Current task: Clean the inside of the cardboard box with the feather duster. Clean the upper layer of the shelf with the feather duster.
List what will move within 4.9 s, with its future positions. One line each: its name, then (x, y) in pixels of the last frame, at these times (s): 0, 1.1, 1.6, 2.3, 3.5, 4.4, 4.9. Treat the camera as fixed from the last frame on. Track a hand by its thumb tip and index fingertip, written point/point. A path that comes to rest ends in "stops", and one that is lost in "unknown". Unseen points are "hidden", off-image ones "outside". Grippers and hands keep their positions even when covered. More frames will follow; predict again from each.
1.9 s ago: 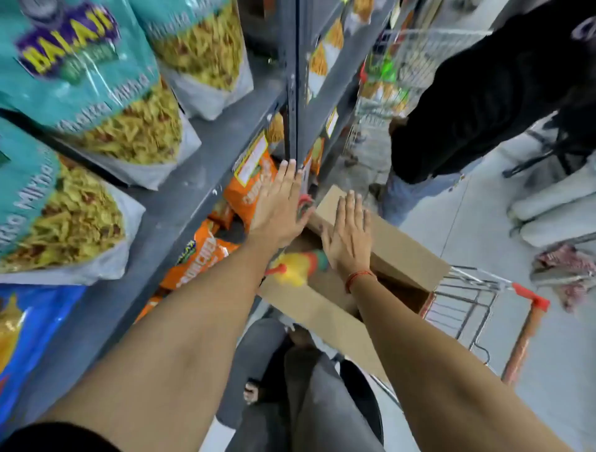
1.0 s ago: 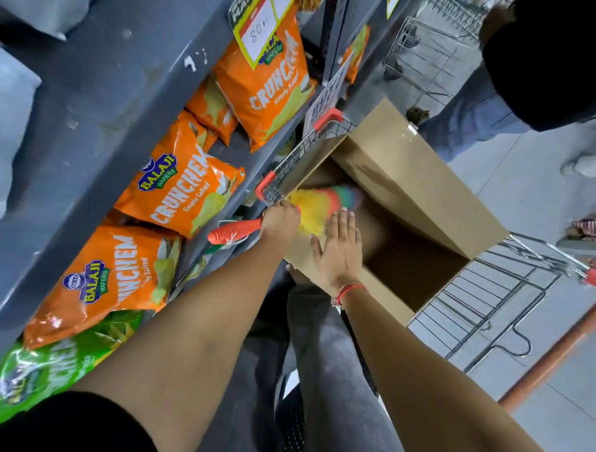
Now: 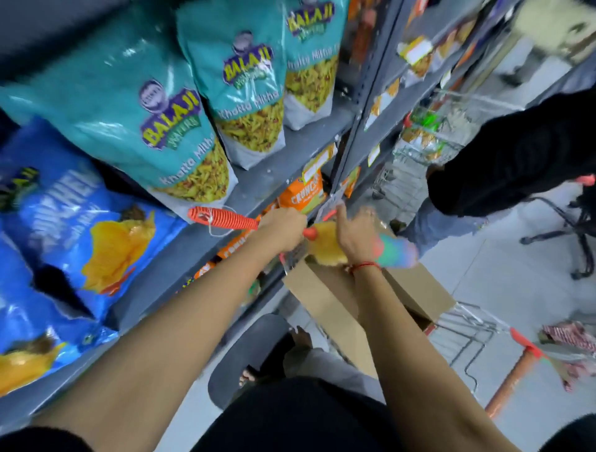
rainbow feather duster with red handle: (324, 242) outside hidden outside hidden hidden hidden
left hand: (294, 229)/(293, 229) outside unknown
right hand: (341, 199)/(361, 203) outside outside outside outside outside unknown

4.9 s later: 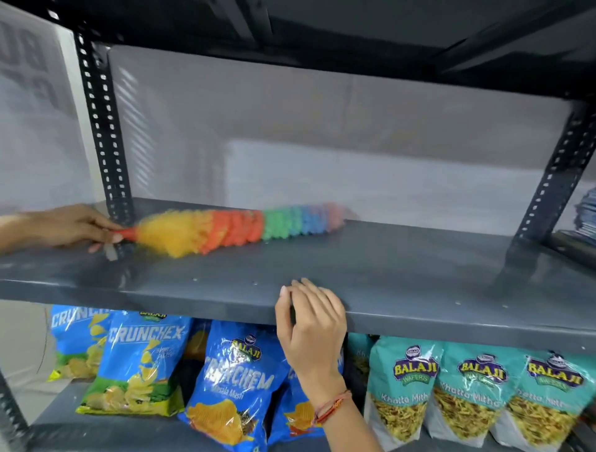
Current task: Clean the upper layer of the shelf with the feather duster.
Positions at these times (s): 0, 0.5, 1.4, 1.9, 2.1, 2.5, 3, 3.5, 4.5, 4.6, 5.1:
rainbow feather duster with red handle: (189, 222) (139, 212) (154, 253) (57, 274) outside outside (33, 273) (28, 271) (176, 297) (217, 306) (424, 389)
right hand: (289, 285)/(287, 290) (275, 278)/(276, 287) (187, 276)/(206, 284) (188, 289)/(208, 298) (186, 285)/(206, 295) (187, 280)/(205, 290) (186, 283)/(206, 291) (184, 283)/(205, 285) (218, 259)/(225, 260) (247, 252)/(255, 250) (433, 335)/(426, 333)

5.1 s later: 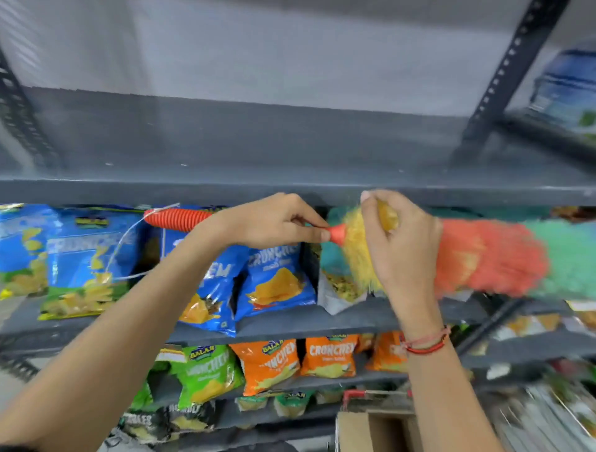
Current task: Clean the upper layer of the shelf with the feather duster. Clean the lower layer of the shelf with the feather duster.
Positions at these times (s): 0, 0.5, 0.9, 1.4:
rainbow feather duster with red handle: (359, 244) (391, 396) (381, 417) (389, 414)
left hand: (330, 232)/(332, 240) (384, 376)/(369, 370) (362, 401)/(361, 403) (363, 390)/(364, 393)
right hand: (368, 192)/(363, 195) (405, 390)/(401, 400) (393, 423)/(395, 433) (390, 413)/(395, 425)

